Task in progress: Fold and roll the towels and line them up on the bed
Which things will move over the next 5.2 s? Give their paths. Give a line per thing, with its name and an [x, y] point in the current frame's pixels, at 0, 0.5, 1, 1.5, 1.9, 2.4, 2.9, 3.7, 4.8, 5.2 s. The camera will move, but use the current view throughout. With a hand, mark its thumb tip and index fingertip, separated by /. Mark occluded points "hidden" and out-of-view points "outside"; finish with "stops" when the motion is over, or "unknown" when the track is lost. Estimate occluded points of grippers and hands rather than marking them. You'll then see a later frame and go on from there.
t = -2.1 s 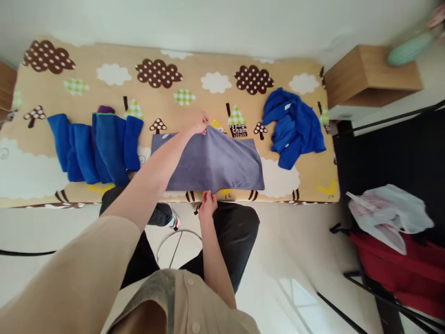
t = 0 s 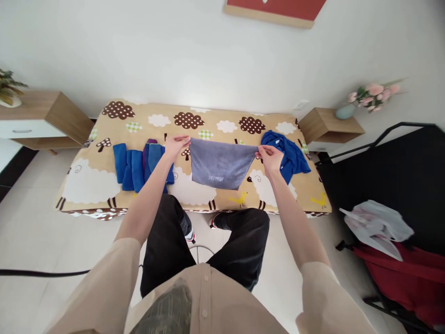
gray-purple towel: [220, 163] [215, 159] [212, 174] [212, 176] [213, 176] [212, 178] [213, 176] stops
left hand: [193, 137]/[188, 137] [187, 167]/[186, 166] [188, 189]/[188, 188] [188, 195]/[186, 194] [195, 177]/[192, 180] [197, 155]/[196, 155] [197, 151]/[196, 151] [212, 167]/[211, 160] [208, 165]/[205, 158] [205, 160]/[202, 153]
right hand: [257, 144]/[260, 147] [239, 174]/[242, 176] [231, 195]/[236, 195] [235, 201]/[236, 199] [237, 195]/[235, 196] [231, 160]/[232, 161] [234, 153]/[233, 156] [217, 169]/[217, 163] [224, 171]/[227, 165] [229, 161]/[232, 156]

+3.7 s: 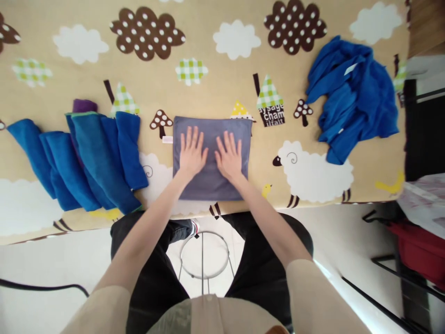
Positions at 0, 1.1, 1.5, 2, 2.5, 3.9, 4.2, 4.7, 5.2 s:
gray-purple towel: [211, 158] [211, 159] [211, 156] [207, 162] [207, 162] [207, 174] stops
left hand: [205, 150]/[202, 133] [199, 146]/[192, 129] [192, 133]/[185, 118] [176, 214]/[168, 198] unknown
right hand: [216, 151]/[216, 137] [230, 155]/[233, 139] [237, 130]/[243, 117] [250, 204]/[256, 192] [245, 214]/[246, 207] [241, 207]/[239, 200] [243, 210]/[240, 200] [245, 206]/[237, 199] [243, 196]/[243, 195]

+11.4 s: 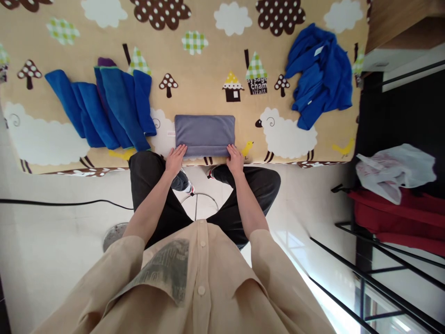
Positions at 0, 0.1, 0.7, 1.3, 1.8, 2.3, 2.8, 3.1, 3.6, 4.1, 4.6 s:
gray-purple towel: [204, 136] [204, 137] [204, 143] [204, 142] [204, 145] [204, 145] [204, 142] [204, 147] stops
left hand: [181, 159]/[188, 146] [180, 157]/[188, 145] [177, 163]/[186, 153] [178, 149]/[178, 147] [175, 149]/[175, 150] [185, 165]/[185, 148] [180, 153]/[186, 143] [175, 156]/[183, 151] [178, 146]/[177, 144] [177, 145]/[176, 145] [188, 153]/[187, 140]
right hand: [230, 158]/[226, 146] [231, 157]/[226, 146] [232, 160]/[228, 152] [232, 147]/[232, 149] [234, 149]/[234, 152] [226, 161]/[226, 149] [228, 153]/[224, 142] [232, 156]/[225, 152] [228, 147]/[229, 145] [228, 146]/[230, 146] [220, 150]/[221, 139]

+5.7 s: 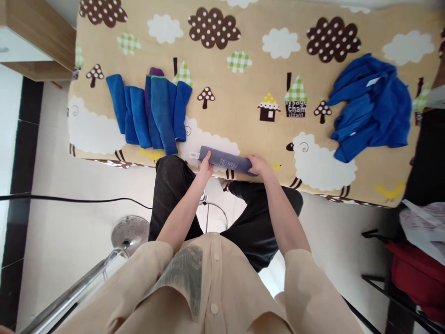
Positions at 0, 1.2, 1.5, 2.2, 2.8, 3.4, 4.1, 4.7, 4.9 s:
gray-purple towel: [228, 161] [176, 134] [177, 135] [152, 117] [189, 113] [184, 112] [184, 119] stops
blue towel: [355, 133] [355, 133] [355, 133] [355, 133] [355, 133] [355, 133] [351, 125] [322, 142] [339, 162]
left hand: [211, 151]/[208, 152] [170, 136]/[173, 124] [169, 137]/[172, 125] [144, 135]/[134, 116] [208, 121]/[212, 115] [194, 116]/[193, 109] [219, 165]/[220, 152] [213, 221]/[217, 217] [215, 215]/[216, 209]
right hand: [249, 170]/[244, 159] [178, 154]/[180, 143] [179, 155]/[181, 146] [205, 164]/[209, 142] [234, 167]/[234, 160] [301, 147]/[305, 140] [326, 154]/[321, 151] [304, 182]/[300, 176] [320, 207]/[311, 203]

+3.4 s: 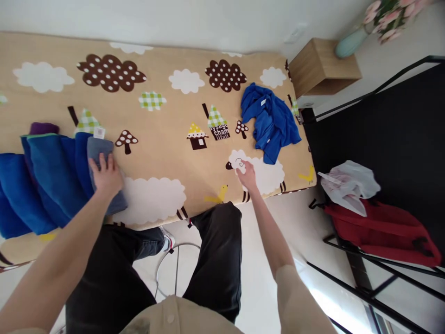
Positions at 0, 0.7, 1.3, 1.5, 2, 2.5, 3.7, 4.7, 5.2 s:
blue towel: [271, 140] [267, 139] [249, 166] [259, 201] [185, 265] [188, 259] [170, 276] [172, 299] [171, 312]
left hand: [120, 169]/[118, 160] [169, 213]/[166, 196] [179, 291]/[184, 279] [172, 293]/[175, 279] [147, 320]/[155, 285] [151, 324]/[155, 279] [106, 316]/[116, 286] outside outside
right hand: [238, 169]/[240, 161] [260, 167]/[256, 164] [249, 210]/[245, 203] [259, 266]/[252, 258] outside [152, 333]/[156, 321] [197, 329]/[195, 309] outside outside

